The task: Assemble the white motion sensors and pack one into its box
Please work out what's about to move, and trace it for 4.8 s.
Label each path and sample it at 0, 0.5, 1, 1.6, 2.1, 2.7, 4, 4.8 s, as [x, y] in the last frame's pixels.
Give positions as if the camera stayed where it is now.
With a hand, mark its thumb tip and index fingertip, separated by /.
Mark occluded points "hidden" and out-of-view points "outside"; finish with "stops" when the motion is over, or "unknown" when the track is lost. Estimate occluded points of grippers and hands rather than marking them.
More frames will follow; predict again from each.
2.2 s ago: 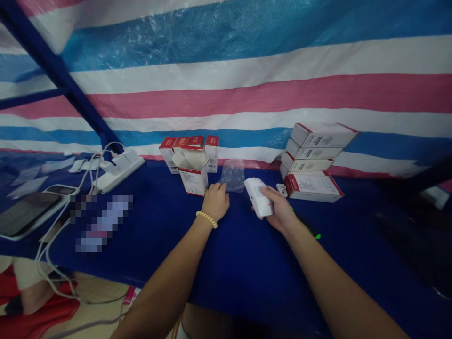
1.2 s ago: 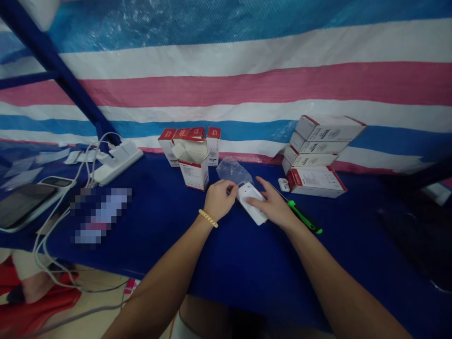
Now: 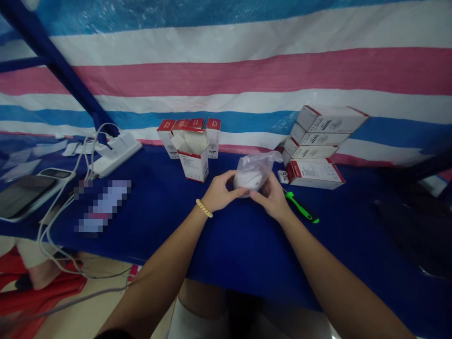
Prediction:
white motion sensor: [249, 179] [248, 183] [248, 186] [253, 177] [258, 178] [257, 184] [247, 178] [247, 182]
clear plastic bag: [254, 171] [249, 178] [249, 185] [253, 176] [255, 180] [254, 188] [248, 177] [247, 181]
left hand: [249, 189]/[245, 176] [251, 195]/[245, 173] [246, 204]/[244, 188] [250, 191]/[245, 175] [247, 194]/[246, 181] [227, 193]/[240, 164] [242, 178]/[242, 178] [239, 177]/[240, 180]
right hand: [247, 193]/[253, 165] [245, 198]/[247, 173] [251, 197]/[245, 174] [258, 177]/[250, 175] [260, 173]/[254, 173] [251, 176]/[251, 178] [255, 180]/[251, 183] [256, 178]/[254, 186]

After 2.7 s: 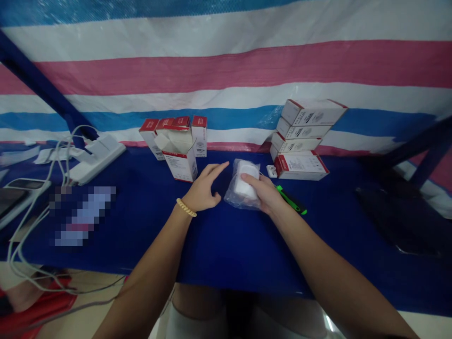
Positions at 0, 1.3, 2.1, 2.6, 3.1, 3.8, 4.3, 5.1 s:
white motion sensor: [246, 181] [236, 176] [236, 180] [232, 187] [234, 195] [241, 184] [254, 175] [260, 168]
clear plastic bag: [244, 186] [236, 175] [236, 179] [232, 185] [235, 196] [241, 185] [252, 177] [259, 170]
red and white sensor box: [180, 158] [180, 158] [180, 158] [180, 158] [180, 158] [180, 158] [177, 155] [217, 177]
left hand: [217, 192]/[228, 162] [231, 176]/[231, 176] [228, 175]/[229, 178] [226, 187]/[221, 191] [227, 198]/[221, 201] [232, 183]/[222, 185] [193, 161]/[161, 157] [212, 186]/[220, 160]
right hand: [239, 173]/[240, 175] [244, 177]/[240, 181] [245, 175]/[243, 183] [239, 188]/[244, 192] [228, 208]/[235, 173] [229, 199]/[245, 166] [243, 181]/[264, 160] [245, 173]/[275, 154]

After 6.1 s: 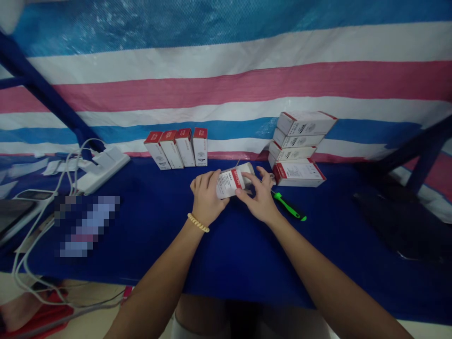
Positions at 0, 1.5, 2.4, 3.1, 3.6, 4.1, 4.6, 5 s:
red and white sensor box: [225, 185] [236, 202] [234, 202] [233, 191] [229, 183] [231, 170] [225, 156] [225, 152]
left hand: [227, 194]/[221, 171] [233, 193]/[229, 175] [231, 200]/[224, 181] [229, 191]/[224, 177] [228, 191]/[216, 163] [217, 182]/[213, 170] [212, 182]/[210, 173] [212, 182]/[211, 175]
right hand: [233, 191]/[240, 176] [246, 184]/[243, 176] [248, 191]/[250, 194] [235, 198]/[240, 175] [236, 201]/[238, 174] [230, 187]/[227, 163] [221, 169]/[225, 149] [220, 164]/[225, 145]

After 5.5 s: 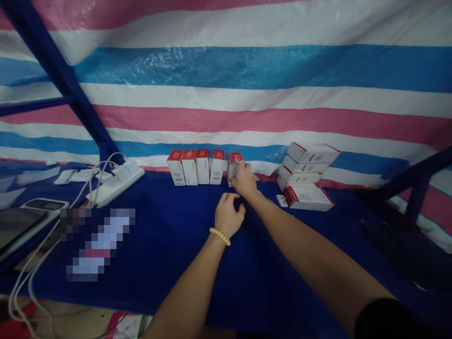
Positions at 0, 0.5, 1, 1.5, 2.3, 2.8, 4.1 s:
red and white sensor box: [234, 169] [229, 167] [266, 171] [321, 187] [313, 187] stops
red and white sensor box: [218, 167] [218, 167] [218, 167] [218, 167] [218, 167] [218, 167] [237, 198]
left hand: [240, 204]/[240, 197] [241, 204]/[241, 199] [232, 199]/[234, 196] [233, 198]/[231, 193] [233, 199]/[232, 194] [233, 200]/[233, 199] [240, 209]/[232, 183]
right hand: [231, 178]/[235, 161] [224, 175]/[228, 159] [262, 180]/[285, 167] [321, 188]/[349, 189] [317, 189]/[334, 191] [326, 194]/[350, 188] [248, 211]/[250, 183]

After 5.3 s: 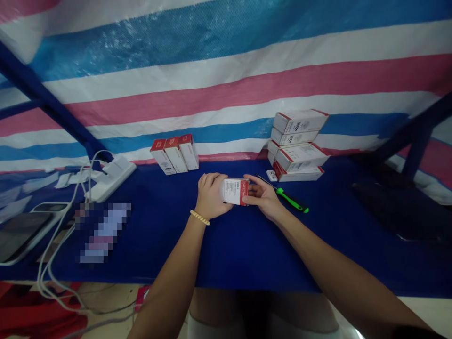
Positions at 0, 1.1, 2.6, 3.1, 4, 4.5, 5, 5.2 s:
red and white sensor box: [230, 191] [235, 191] [234, 182] [234, 182] [231, 180] [230, 182] [235, 177] [239, 182]
left hand: [233, 201]/[227, 178] [241, 209]/[229, 182] unknown

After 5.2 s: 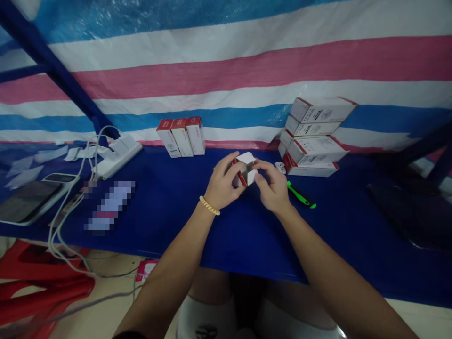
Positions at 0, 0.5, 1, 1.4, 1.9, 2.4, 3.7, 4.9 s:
red and white sensor box: [244, 171] [240, 169] [239, 169] [226, 179] [226, 178] [222, 179] [215, 176] [213, 174]
white motion sensor in plastic wrap: hidden [241, 166] [240, 166] [243, 169] [247, 172] [250, 175] [258, 173] [257, 172]
left hand: [249, 181]/[247, 162] [249, 185]/[232, 149] [249, 181]/[232, 152] [243, 189]/[247, 164] [241, 188]/[247, 166] [244, 188]/[247, 164] [251, 190]/[258, 165] [236, 184]/[242, 158]
right hand: [256, 174]/[251, 168] [250, 177]/[253, 166] [250, 175]/[248, 167] [244, 181]/[242, 183] [250, 182]/[246, 184] [248, 183]/[250, 174] [253, 177]/[250, 172] [254, 177]/[258, 164]

